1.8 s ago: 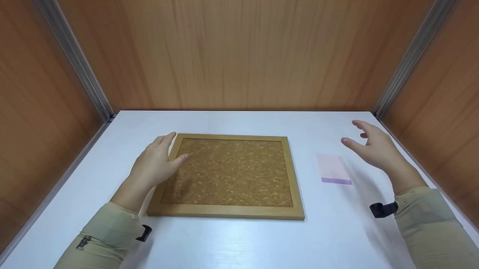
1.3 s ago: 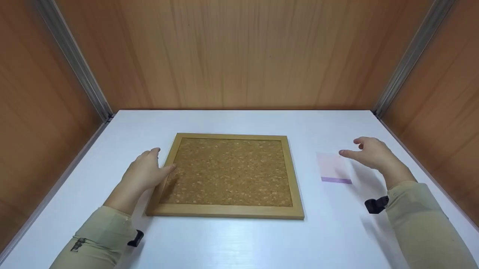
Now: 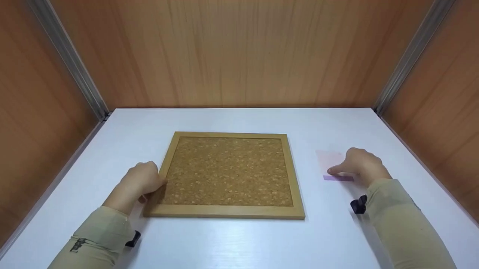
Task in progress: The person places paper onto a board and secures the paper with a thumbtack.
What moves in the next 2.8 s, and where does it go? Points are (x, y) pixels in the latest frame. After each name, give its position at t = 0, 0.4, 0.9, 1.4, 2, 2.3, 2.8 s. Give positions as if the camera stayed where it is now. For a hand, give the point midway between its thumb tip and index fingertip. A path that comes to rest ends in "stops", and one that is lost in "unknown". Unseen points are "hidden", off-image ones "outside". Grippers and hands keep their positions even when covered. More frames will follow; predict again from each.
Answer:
pink note paper with purple stripe: (334, 165) (334, 165) (336, 166) (334, 168) (329, 159) (328, 152) (313, 139)
right hand: (335, 170) (336, 170) (334, 167) (339, 168) (338, 156) (336, 147) (323, 138)

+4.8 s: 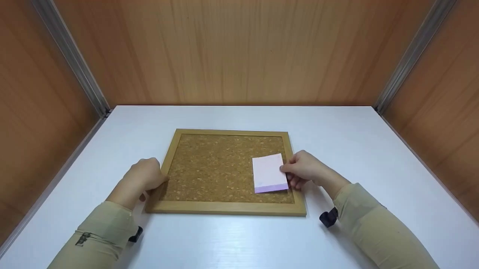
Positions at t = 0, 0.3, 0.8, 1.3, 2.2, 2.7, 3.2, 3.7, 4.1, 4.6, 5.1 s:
left hand: (158, 180) (159, 181) (158, 180) (159, 181) (159, 181) (159, 181) (159, 181) (159, 144) (145, 135) (133, 162) (133, 178)
right hand: (280, 174) (282, 177) (281, 176) (282, 159) (280, 168) (276, 177) stops

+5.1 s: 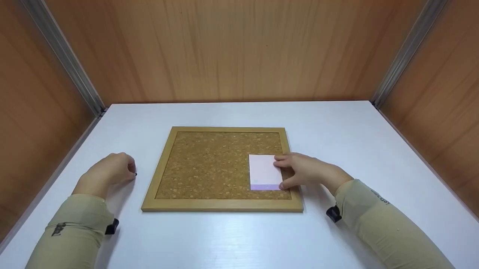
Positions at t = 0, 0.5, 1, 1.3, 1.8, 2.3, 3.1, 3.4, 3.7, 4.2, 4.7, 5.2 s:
left hand: (129, 177) (130, 177) (127, 172) (126, 168) (129, 169) (126, 180) (133, 166) (131, 160) (128, 172) (130, 177) (127, 179) (126, 179)

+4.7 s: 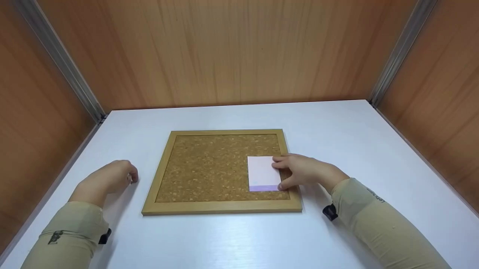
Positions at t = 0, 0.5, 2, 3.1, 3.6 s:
small metal thumbtack: hidden hidden hidden (139, 163) (153, 147)
left hand: (128, 184) (126, 183) (121, 186) (134, 165) (148, 150)

